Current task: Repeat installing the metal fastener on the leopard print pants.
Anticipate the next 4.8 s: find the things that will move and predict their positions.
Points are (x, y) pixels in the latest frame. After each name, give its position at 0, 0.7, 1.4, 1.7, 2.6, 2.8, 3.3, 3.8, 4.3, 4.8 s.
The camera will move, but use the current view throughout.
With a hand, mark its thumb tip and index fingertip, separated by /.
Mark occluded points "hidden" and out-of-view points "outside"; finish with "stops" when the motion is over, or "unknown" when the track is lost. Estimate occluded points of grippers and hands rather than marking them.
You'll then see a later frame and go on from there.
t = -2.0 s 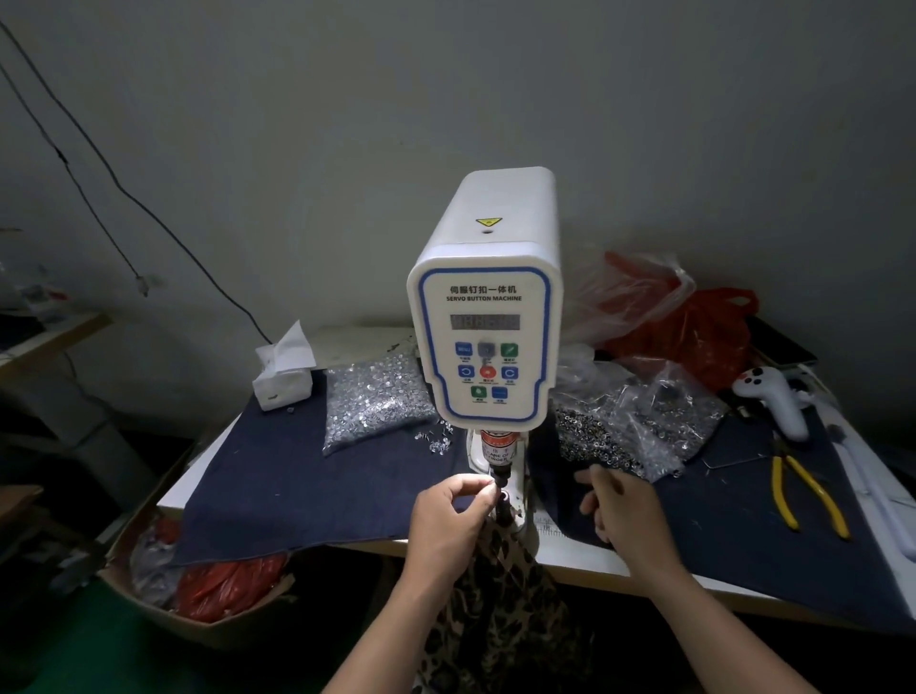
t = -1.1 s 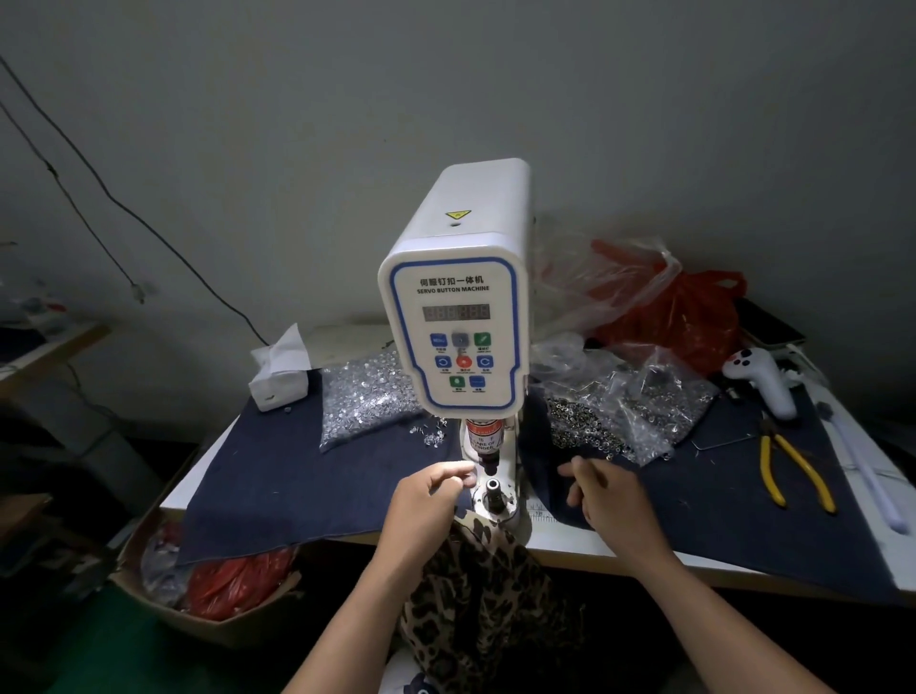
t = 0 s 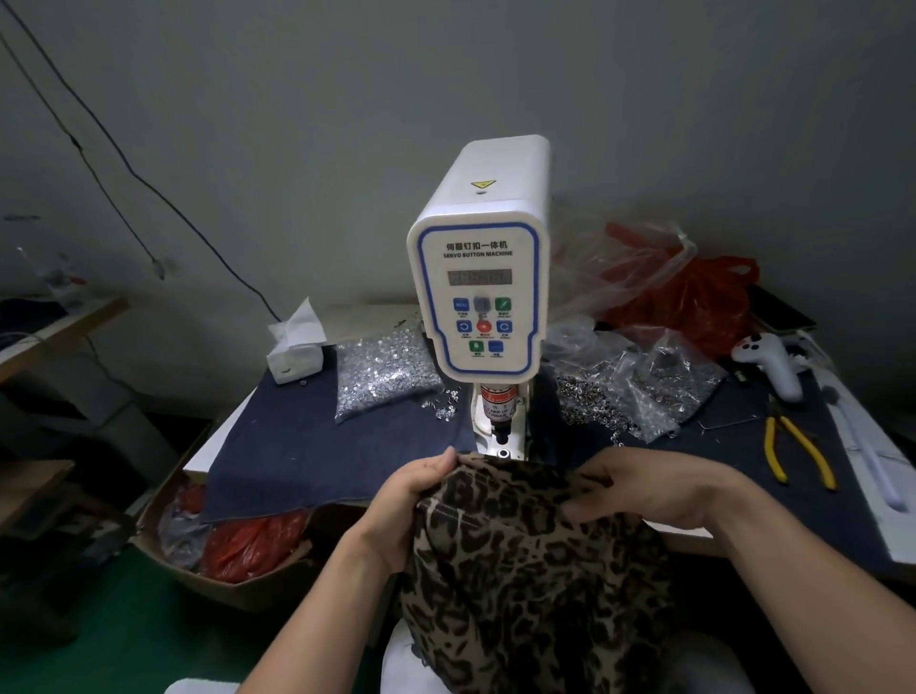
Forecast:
leopard print pants: (532, 572) (529, 548) (530, 521) (528, 528) (525, 509) (524, 506) (514, 531) (539, 553) (504, 503) (433, 471)
left hand: (468, 450)/(494, 470) (464, 456)/(484, 468) (466, 427)/(464, 461) (465, 430)/(469, 460) (464, 432)/(475, 461) (464, 432)/(475, 462) (483, 464)/(501, 488) (477, 517)/(449, 533) (459, 428)/(483, 438) (423, 411)/(431, 430)
right hand: (558, 507)/(574, 521) (544, 463)/(528, 474) (532, 444)/(529, 469) (531, 442)/(524, 465) (530, 442)/(527, 471) (531, 441)/(526, 471) (534, 475)/(542, 487) (566, 490)/(551, 507) (546, 448)/(555, 453) (617, 401)/(613, 408)

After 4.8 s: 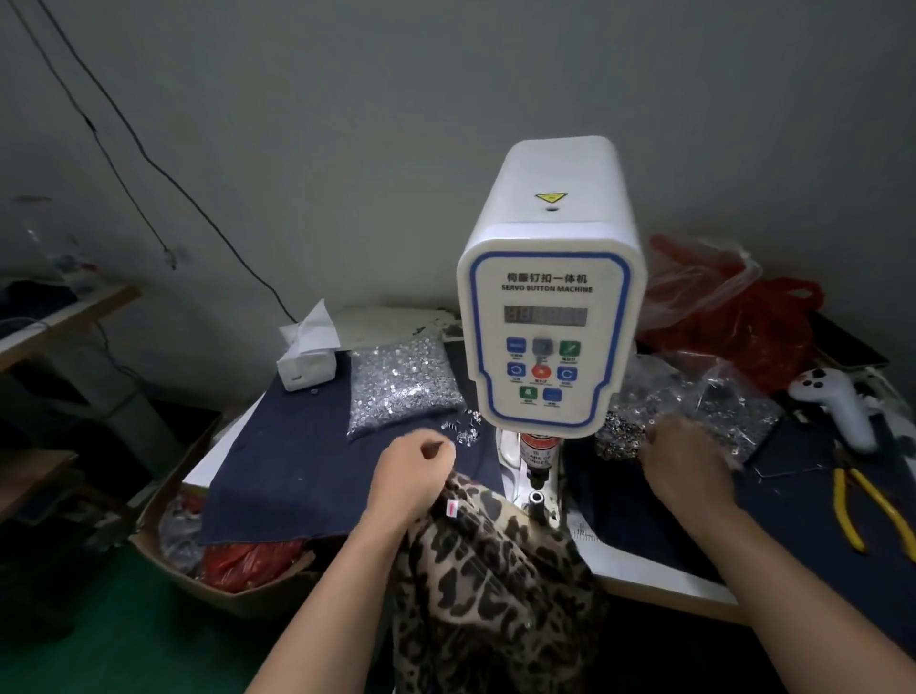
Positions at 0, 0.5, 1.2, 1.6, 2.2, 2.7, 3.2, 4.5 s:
leopard print pants: (494, 594) (518, 571) (516, 661) stops
small metal fastener cap: hidden hidden hidden (457, 465) (515, 496) (536, 504) (537, 506) (537, 492)
small metal fastener ring: hidden hidden (593, 485) (574, 486) (572, 490) (548, 505) (545, 513) hidden
left hand: (446, 440)/(454, 462) (457, 433)/(458, 435) (439, 433)/(449, 436) (456, 464)/(457, 459) (513, 499)/(516, 500) (540, 507)/(551, 504) (541, 509)/(544, 503) (533, 488)/(536, 489)
right hand: (663, 440)/(658, 447) (654, 436)/(648, 447) (595, 481)/(593, 488) (572, 486)/(575, 493) (567, 490)/(571, 498) (542, 499)/(537, 517) (543, 506)/(537, 522) (611, 488)/(595, 490)

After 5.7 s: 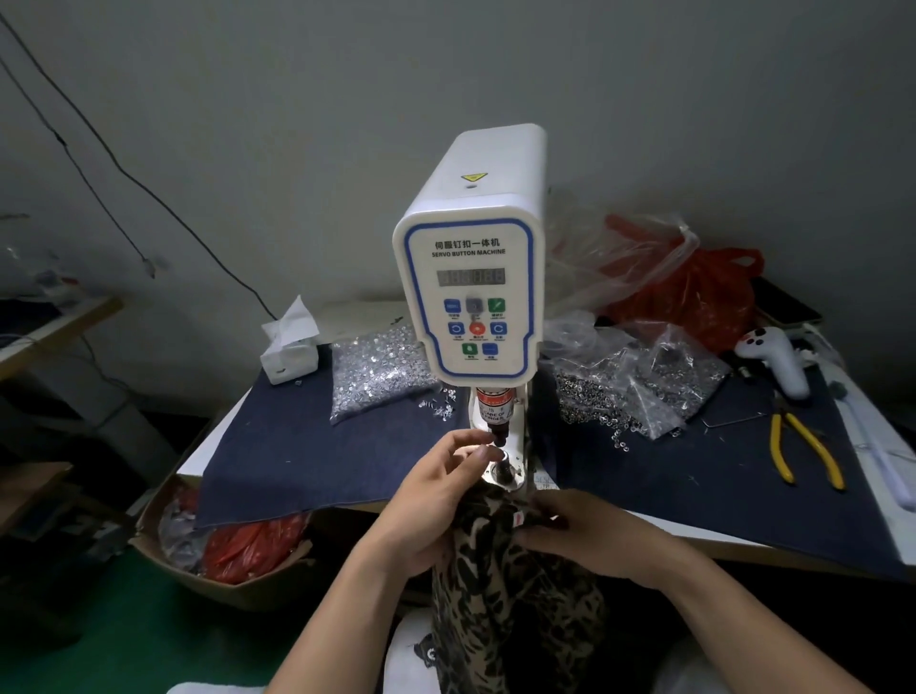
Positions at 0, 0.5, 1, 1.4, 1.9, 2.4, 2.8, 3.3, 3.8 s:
leopard print pants: (512, 594) (551, 590) (545, 588) (543, 554) (535, 547) stops
left hand: (495, 443)/(500, 439) (474, 482)/(487, 493) (496, 479)/(498, 495) (458, 443)/(476, 463) (453, 431)/(461, 459) (458, 432)/(468, 455) stops
right hand: (508, 530)/(503, 524) (558, 488)/(557, 509) (562, 488)/(557, 519) (538, 447)/(549, 490) (528, 431)/(571, 461) (524, 448)/(543, 473) (530, 445)/(541, 470) (536, 448)/(542, 468) (538, 449)/(551, 472)

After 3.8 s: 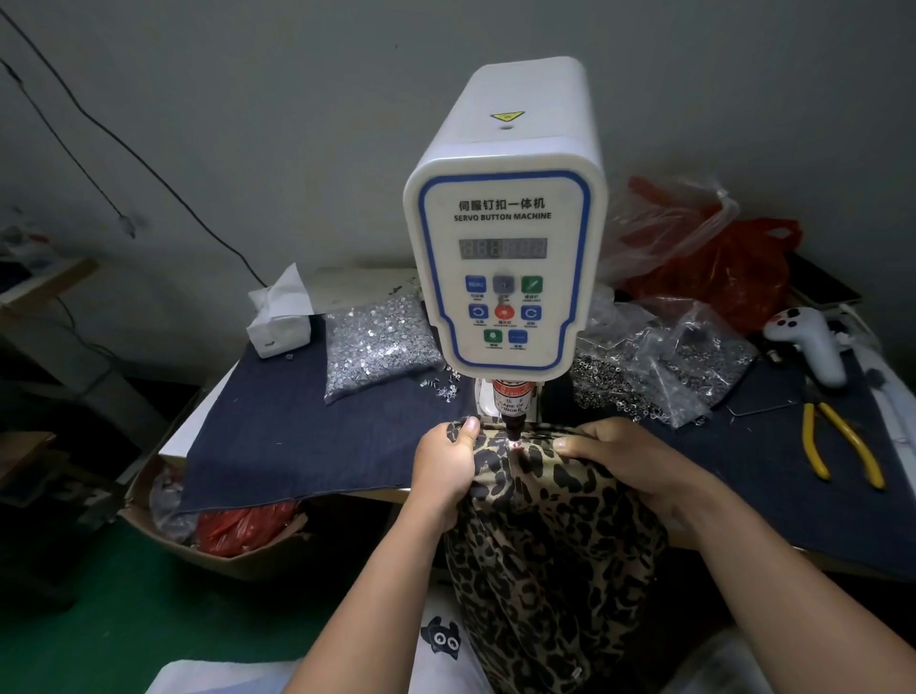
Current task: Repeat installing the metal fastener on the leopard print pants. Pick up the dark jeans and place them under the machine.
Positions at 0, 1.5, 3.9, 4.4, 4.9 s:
leopard print pants: (551, 551) hidden outside hidden hidden

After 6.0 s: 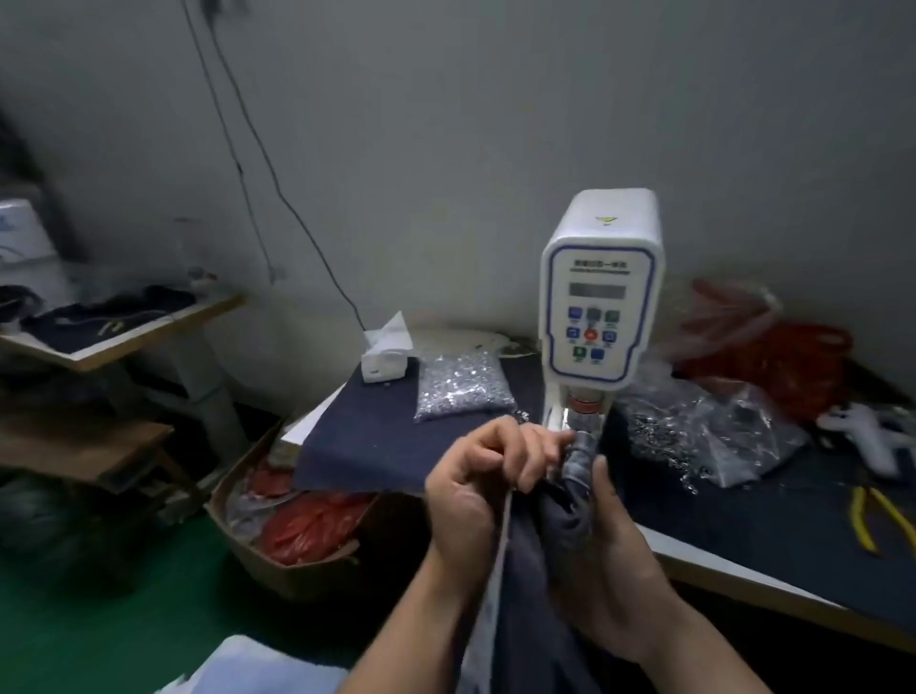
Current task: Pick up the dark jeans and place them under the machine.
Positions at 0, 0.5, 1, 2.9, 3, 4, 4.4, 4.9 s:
dark gray jeans: (532, 572) (574, 563) (549, 576) (539, 589) (574, 593) (580, 630) (501, 574) (480, 574)
left hand: (517, 455)/(517, 470) (484, 487)/(515, 517) (442, 462)/(452, 459) unknown

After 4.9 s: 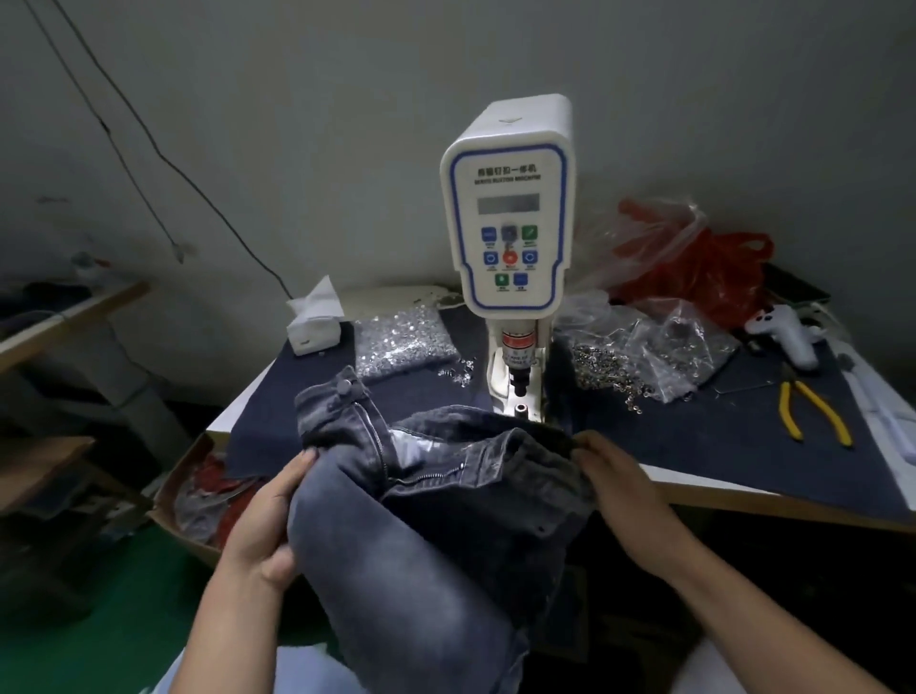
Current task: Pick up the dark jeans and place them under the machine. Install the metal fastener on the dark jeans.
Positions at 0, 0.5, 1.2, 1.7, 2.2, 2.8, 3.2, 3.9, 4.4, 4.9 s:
dark gray jeans: (437, 529) (542, 571) (558, 555) (599, 588) (515, 519) (502, 491) (458, 460) stops
left hand: (325, 449)/(358, 445) (506, 523)/(464, 433) (435, 461)/(453, 442) (541, 470)/(543, 456) (456, 455)/(477, 438) (439, 382)/(440, 438) (441, 375)/(431, 370) (439, 366)/(438, 359) (441, 363)/(439, 369) (428, 368)/(432, 363)
right hand: (572, 455)/(556, 462) (541, 429)/(536, 442) (572, 399)/(559, 425) (506, 414)/(489, 418) (567, 431)/(561, 444) (635, 369)/(640, 382) (618, 382)/(621, 367) (627, 383)/(625, 377) (622, 383)/(622, 378) (635, 387)/(624, 377)

